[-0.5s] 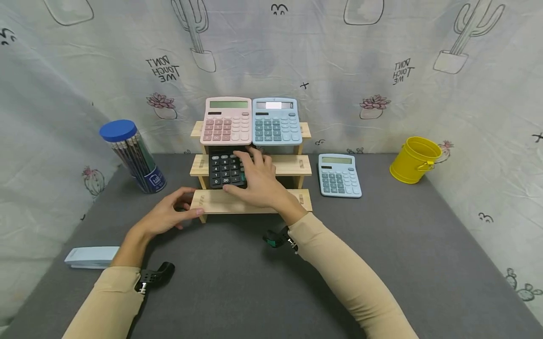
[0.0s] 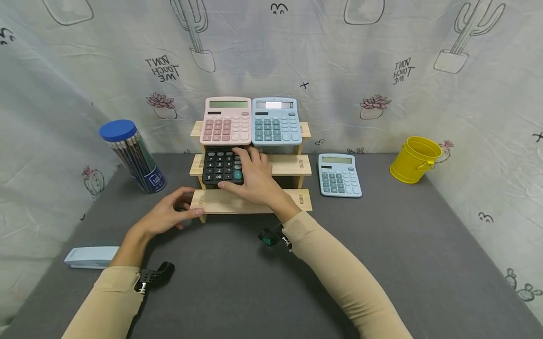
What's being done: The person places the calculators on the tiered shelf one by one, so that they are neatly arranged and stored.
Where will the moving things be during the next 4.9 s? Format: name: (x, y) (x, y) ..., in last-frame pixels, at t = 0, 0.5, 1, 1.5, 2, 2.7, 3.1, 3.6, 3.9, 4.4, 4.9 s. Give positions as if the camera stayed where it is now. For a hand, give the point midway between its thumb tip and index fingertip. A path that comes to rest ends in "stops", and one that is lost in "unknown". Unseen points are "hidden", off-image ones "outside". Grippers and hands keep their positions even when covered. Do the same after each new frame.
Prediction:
right hand: (222, 166) (220, 164) (220, 164) (227, 168) (247, 180) (279, 186) (299, 178) (316, 169) (324, 166) stops

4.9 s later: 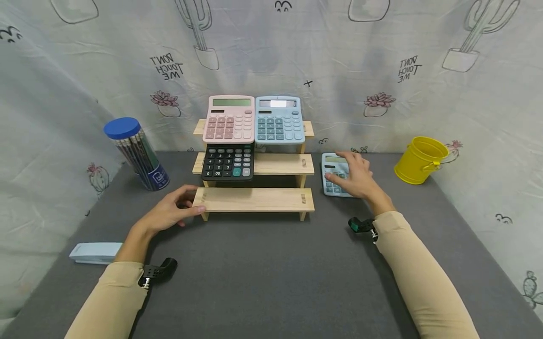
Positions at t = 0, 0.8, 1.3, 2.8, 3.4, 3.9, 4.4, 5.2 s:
light blue calculator: (342, 174) (341, 173) (340, 173) (347, 176) (338, 178) (319, 183) (303, 181) (291, 174)
right hand: (330, 163) (331, 170) (334, 171) (343, 178) (334, 184) (316, 189) (302, 188) (289, 178)

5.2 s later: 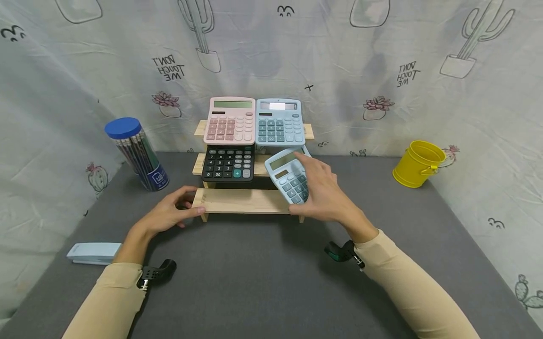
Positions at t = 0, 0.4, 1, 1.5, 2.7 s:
light blue calculator: (293, 175) (287, 171) (281, 166) (279, 166) (276, 160)
right hand: (289, 180) (283, 175) (272, 169) (279, 174) (271, 166)

